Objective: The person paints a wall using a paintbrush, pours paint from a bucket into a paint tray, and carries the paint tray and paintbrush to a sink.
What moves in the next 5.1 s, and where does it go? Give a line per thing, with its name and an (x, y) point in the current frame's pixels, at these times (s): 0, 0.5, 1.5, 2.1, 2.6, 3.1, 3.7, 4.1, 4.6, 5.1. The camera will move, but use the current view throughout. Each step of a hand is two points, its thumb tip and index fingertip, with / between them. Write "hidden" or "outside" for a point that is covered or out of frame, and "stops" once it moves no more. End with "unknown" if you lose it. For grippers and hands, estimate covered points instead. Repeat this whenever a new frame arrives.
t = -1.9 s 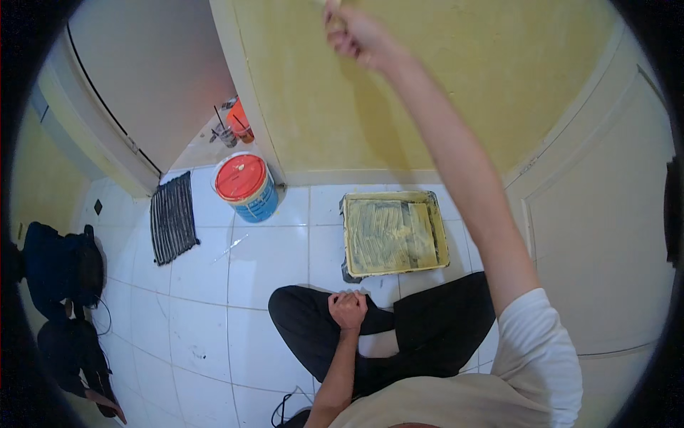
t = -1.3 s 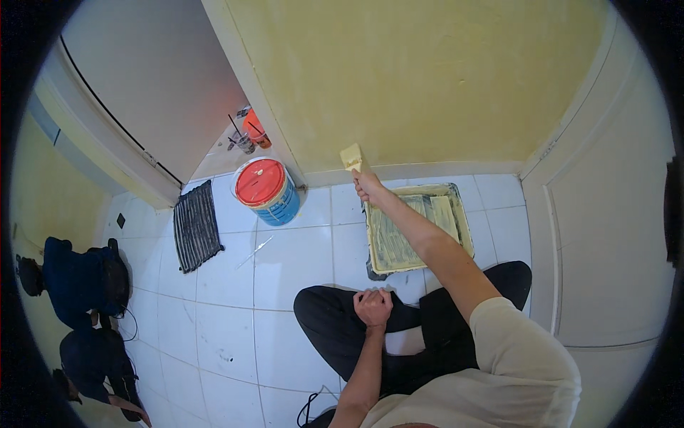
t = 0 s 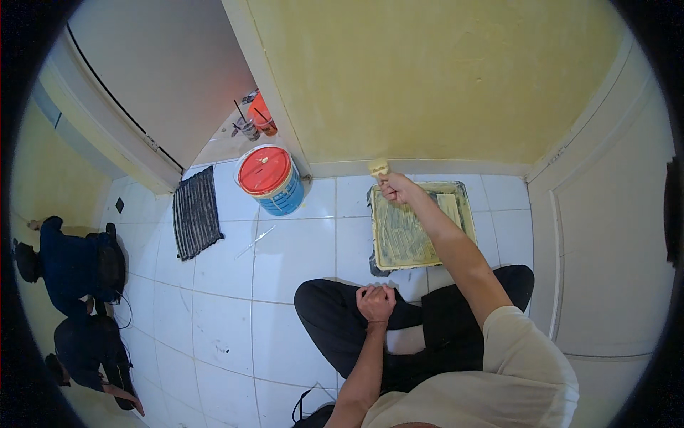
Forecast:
paint-covered paintbrush with red handle tip: (381, 174) (400, 28) outside (398, 125) outside (412, 128) (427, 84) (458, 209) (459, 215) (435, 247)
right hand: (378, 169)/(383, 181) (405, 39)/(402, 60) outside/(437, 6) (396, 127)/(408, 130) outside/(400, 18) (414, 130)/(425, 132) (430, 94)/(433, 110) (461, 222)/(459, 232) (465, 226)/(466, 215) (441, 255)/(444, 254)

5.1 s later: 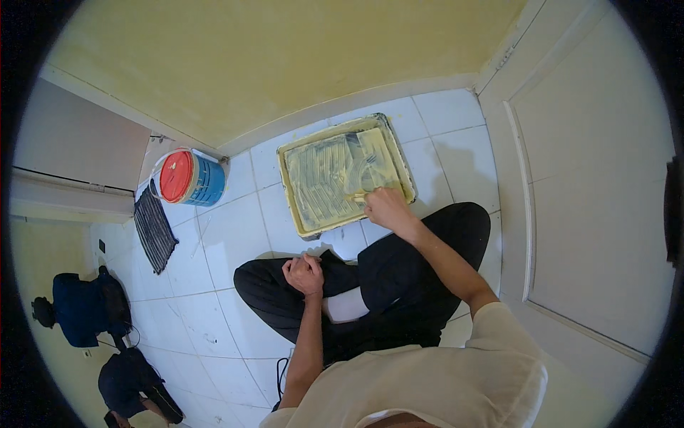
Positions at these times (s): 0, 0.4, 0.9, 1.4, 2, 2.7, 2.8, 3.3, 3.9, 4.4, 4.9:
paint-covered paintbrush with red handle tip: (360, 198) (377, 143) (379, 143) (378, 187) (348, 165) (363, 166) (358, 170) (363, 167) hidden outside outside
right hand: (370, 206)/(374, 203) (392, 160)/(390, 155) (385, 148)/(387, 150) (389, 189)/(396, 192) (361, 174)/(357, 179) (360, 184)/(364, 187) (355, 184)/(363, 191) (363, 179)/(372, 189) unknown

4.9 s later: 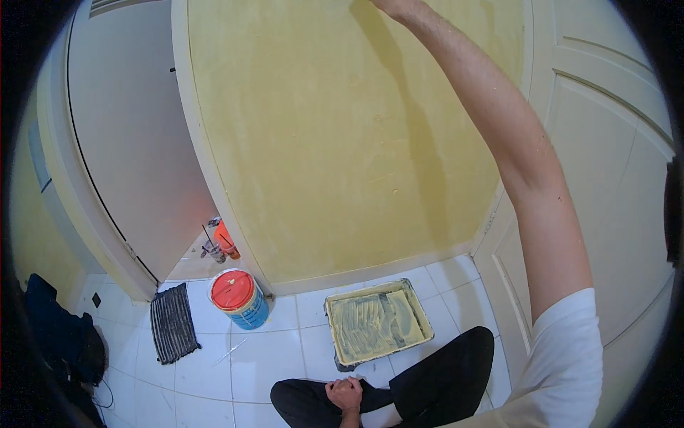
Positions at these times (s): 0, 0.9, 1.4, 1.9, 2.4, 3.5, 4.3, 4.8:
paint-covered paintbrush with red handle tip: (352, 126) (366, 10) (362, 115) (368, 200) (382, 138) (402, 275) (405, 305) (414, 312)
right hand: outside (371, 15)/(373, 15) (364, 122)/(374, 115) (378, 201)/(380, 200) (393, 156)/(392, 157) (412, 284)/(411, 282) (415, 311)/(412, 320) (411, 314)/(413, 312)

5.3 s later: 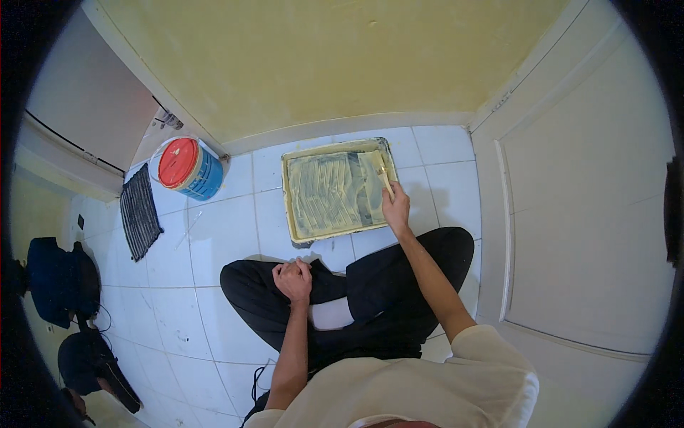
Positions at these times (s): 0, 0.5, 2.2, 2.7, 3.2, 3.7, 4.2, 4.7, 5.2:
paint-covered paintbrush with red handle tip: (385, 178) (384, 180) (389, 189) (381, 192) (379, 196) (381, 195) (387, 189) (382, 191) (379, 195)
right hand: (385, 189)/(389, 183) (387, 190)/(389, 183) (389, 181)/(389, 182) (382, 187)/(381, 188) (378, 189)/(377, 193) (379, 187)/(380, 191) (384, 185)/(387, 188) (382, 189)/(387, 194) (378, 193)/(384, 197)

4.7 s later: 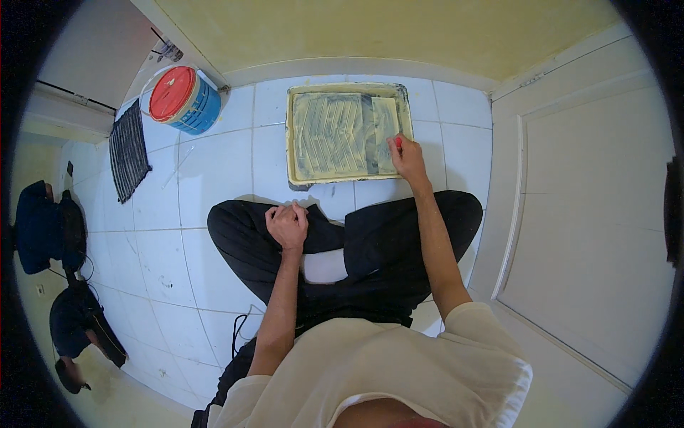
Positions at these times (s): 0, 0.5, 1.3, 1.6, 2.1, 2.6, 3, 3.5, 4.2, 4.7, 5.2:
paint-covered paintbrush with red handle tip: (393, 141) (389, 145) (387, 145) (385, 146) (378, 136) (378, 121) (389, 116) (394, 112) (396, 112) (381, 167) (373, 147)
right hand: (393, 138)/(398, 145) (388, 142)/(394, 148) (383, 143)/(388, 149) (382, 142)/(388, 148) (382, 144)/(380, 134) (381, 144)/(378, 133) (390, 128)/(388, 120) (391, 118)/(392, 115) (394, 112)/(395, 115) (387, 166)/(392, 167) (372, 144)/(382, 150)

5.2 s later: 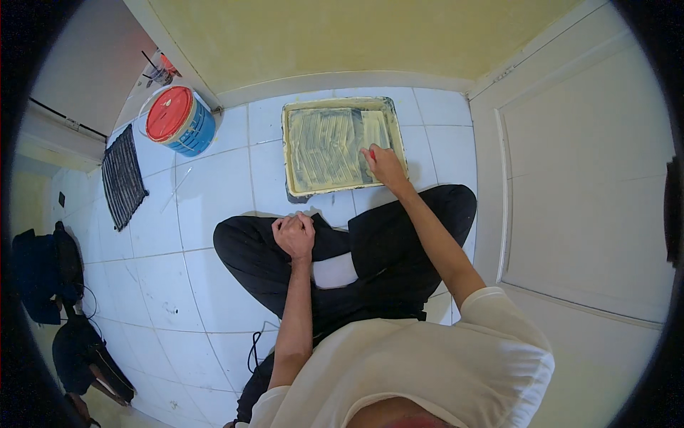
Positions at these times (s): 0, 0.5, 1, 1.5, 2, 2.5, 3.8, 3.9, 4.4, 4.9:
paint-covered paintbrush with red handle tip: (367, 154) (388, 143) (366, 166) (378, 157) (360, 170) (375, 165) (374, 165) (377, 163) (486, 43) hidden
left hand: (300, 213)/(306, 221) (300, 213)/(304, 222) (299, 214)/(306, 222) (300, 214)/(303, 224) (300, 214)/(305, 221) (301, 213)/(299, 219) (305, 209)/(302, 203) (306, 211)/(304, 206) (305, 215)/(306, 212) (305, 214)/(304, 213)
right hand: (365, 151)/(375, 156) (414, 131)/(405, 138) (368, 162)/(369, 162) (410, 156)/(397, 153) (384, 171)/(370, 171) (384, 175)/(386, 182) (375, 172)/(374, 179) (379, 171)/(375, 177) (497, 63)/(487, 65) unknown

